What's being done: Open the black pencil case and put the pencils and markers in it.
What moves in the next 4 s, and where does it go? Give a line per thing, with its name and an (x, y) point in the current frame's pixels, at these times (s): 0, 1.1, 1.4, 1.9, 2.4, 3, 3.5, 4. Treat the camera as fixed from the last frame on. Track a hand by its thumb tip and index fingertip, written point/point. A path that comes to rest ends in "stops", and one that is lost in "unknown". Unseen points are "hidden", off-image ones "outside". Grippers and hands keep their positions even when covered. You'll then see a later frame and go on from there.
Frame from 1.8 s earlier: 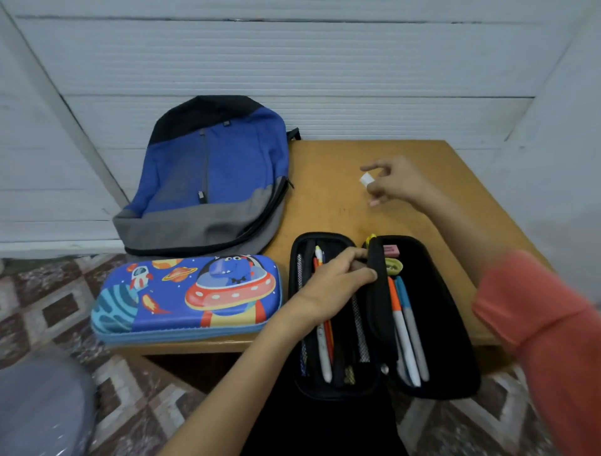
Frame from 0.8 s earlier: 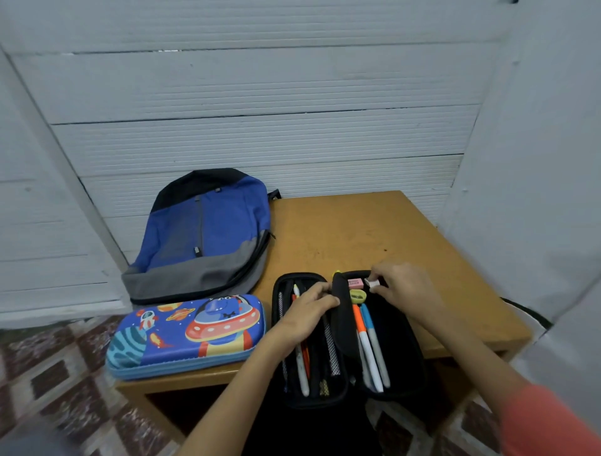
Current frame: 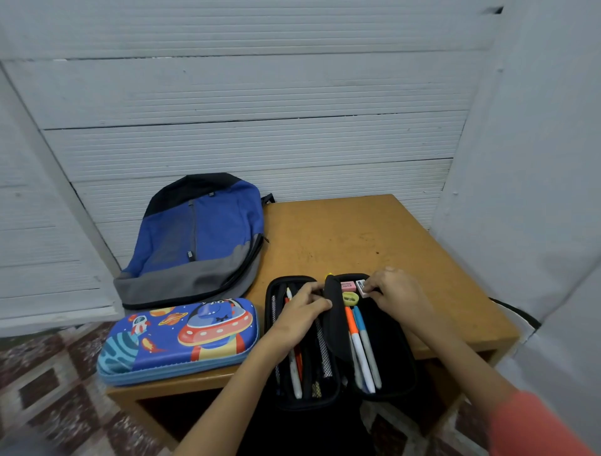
left hand: (331, 299)/(331, 287) (369, 313)/(358, 289) (379, 325)/(369, 298) (339, 324)/(337, 298) (333, 326)/(334, 296) (395, 356)/(384, 314) (394, 353)/(385, 318) (392, 353)/(384, 320)
right hand: (371, 290)/(362, 287) (360, 293)/(362, 288) (372, 302)/(374, 299) (377, 311)/(370, 290) (370, 296)/(357, 274) (361, 283)/(354, 287) (363, 286)/(358, 288) (365, 288)/(362, 288)

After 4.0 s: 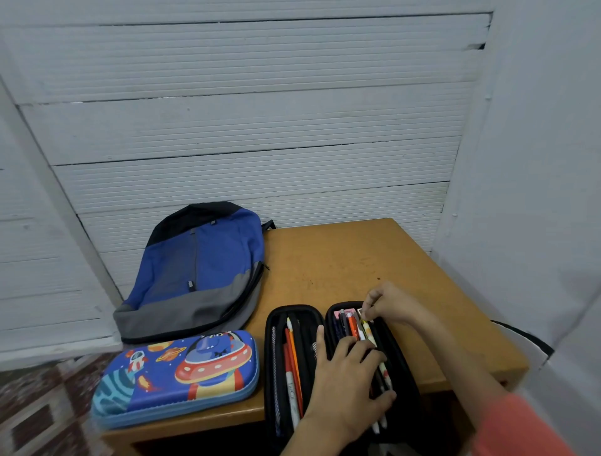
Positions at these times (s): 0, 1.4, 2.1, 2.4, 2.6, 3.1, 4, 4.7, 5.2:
black pencil case with dinosaur lid: (338, 374) (338, 369) (337, 365) (336, 360) (333, 357) (340, 357) (352, 341) (342, 321) (343, 322)
left hand: (396, 388)/(387, 352) (285, 326)/(283, 305) (295, 315)/(277, 300) (323, 334)/(294, 295) (320, 343)/(303, 296) (326, 335)/(322, 293) (292, 314)/(289, 310) (285, 301)/(283, 304) (282, 302)/(285, 298)
right hand: (367, 317)/(363, 317) (374, 319)/(368, 312) (380, 325)/(376, 313) (388, 326)/(386, 318) (388, 328)/(390, 319) (370, 295)/(365, 293) (387, 307)/(387, 308) (390, 307)/(395, 312) (388, 287)/(389, 282)

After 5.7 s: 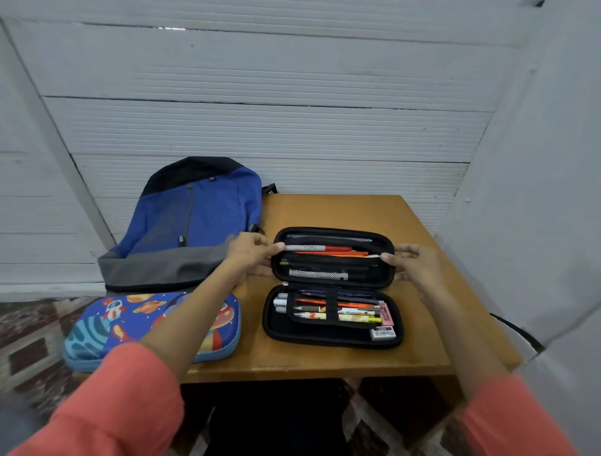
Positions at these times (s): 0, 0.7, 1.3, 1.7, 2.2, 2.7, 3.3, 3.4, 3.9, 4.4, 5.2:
black pencil case with dinosaur lid: (332, 290) (334, 294) (336, 311) (334, 310) (333, 310) (332, 309) (336, 311) (336, 311) (335, 306) stops
left hand: (284, 246)/(276, 248) (287, 258)/(273, 253) (278, 299)/(279, 283) (282, 299)/(281, 282) (281, 301)/(281, 282) (269, 313)/(276, 287) (287, 331)/(300, 284) (287, 330)/(300, 284) (296, 296)/(296, 278) (266, 284)/(293, 275) (278, 275)/(284, 272)
right hand: (381, 256)/(392, 250) (387, 267)/(398, 257) (404, 315)/(404, 300) (363, 332)/(384, 285) (340, 322)/(345, 288) (358, 325)/(348, 300) (337, 346)/(344, 308) (339, 342)/(344, 307) (340, 332)/(346, 302) (341, 315)/(340, 290) (344, 313)/(340, 289)

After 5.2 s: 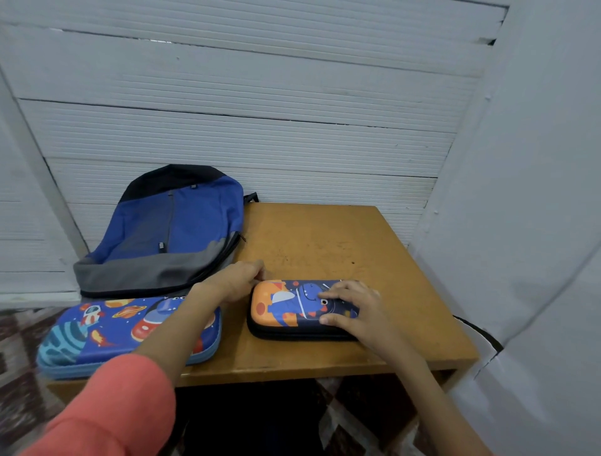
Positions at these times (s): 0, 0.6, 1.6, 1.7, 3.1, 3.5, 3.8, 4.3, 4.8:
left hand: (258, 281)/(264, 278) (252, 282)/(264, 281) (248, 284)/(249, 282) (246, 284)/(247, 283) (279, 343)/(277, 336) (285, 349)/(271, 347) (266, 354)/(267, 343) (256, 333)/(296, 288) (269, 336)/(296, 288)
right hand: (320, 314)/(317, 293) (318, 318)/(317, 294) (311, 320)/(314, 293) (310, 320)/(314, 293) (313, 326)/(319, 309) (279, 336)/(282, 362) (274, 344)/(269, 353) (258, 338)/(268, 353) (270, 338)/(281, 352)

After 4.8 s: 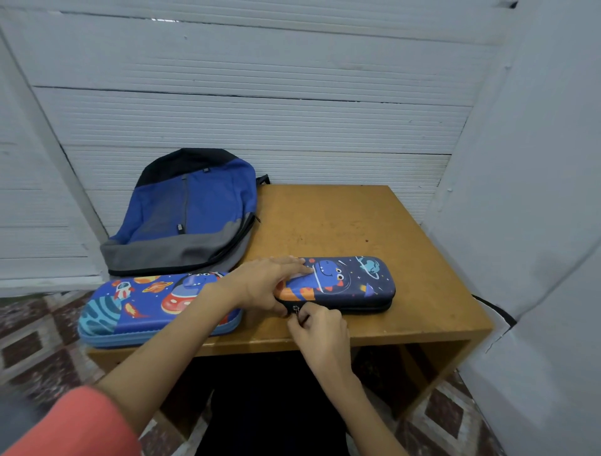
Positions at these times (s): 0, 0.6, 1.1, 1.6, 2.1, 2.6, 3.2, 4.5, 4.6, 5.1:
black pencil case with dinosaur lid: (332, 283) (334, 283) (335, 282) (336, 282) (337, 282) (332, 282) (335, 287) (450, 278) (447, 280) (457, 278)
left hand: (289, 309)/(313, 264) (295, 310)/(313, 266) (294, 309)/(314, 266) (295, 310)/(314, 266) (305, 308)/(313, 269) (318, 268)/(310, 266) (328, 295)/(305, 306) (438, 283)/(423, 274) (437, 284)/(423, 274) (387, 287)/(374, 266)
right hand: (290, 311)/(300, 324) (376, 321)/(388, 328) (402, 308)/(415, 316) (386, 266)/(389, 270) (381, 261)/(377, 263) (368, 286)/(373, 285) (355, 250)/(355, 256) (460, 267)/(449, 265) (457, 270)/(448, 269) (413, 256)/(421, 240)

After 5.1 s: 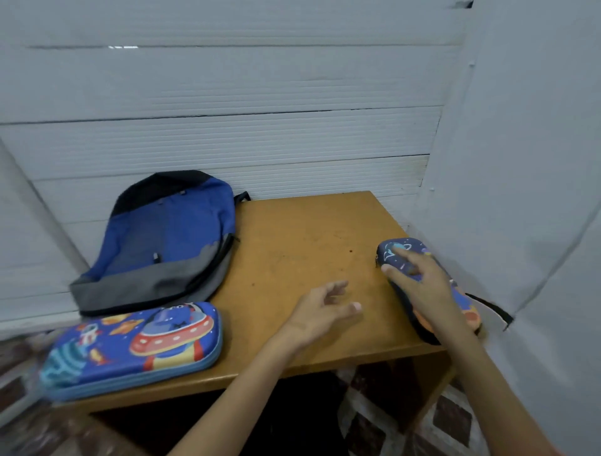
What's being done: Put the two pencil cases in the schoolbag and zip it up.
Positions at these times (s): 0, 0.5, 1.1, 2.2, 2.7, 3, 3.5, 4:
black pencil case with dinosaur lid: (426, 287) (398, 278) stops
blue pencil case with UFO design: (134, 349) (134, 349) (141, 347) (312, 293) (353, 293) (352, 296) (341, 285) (341, 285)
left hand: (359, 302)/(347, 280) (183, 293)/(181, 276) (70, 338)/(58, 332) (300, 320)/(292, 324) (365, 326)/(352, 332) (364, 323)/(353, 331) (251, 272)/(247, 274) (58, 283)/(57, 298)
right hand: (384, 266)/(391, 247) (247, 298)/(254, 282) (183, 327)/(203, 319) (326, 241)/(338, 247) (346, 243)/(346, 243) (342, 247)/(340, 248) (321, 235)/(324, 216) (203, 241)/(231, 221)

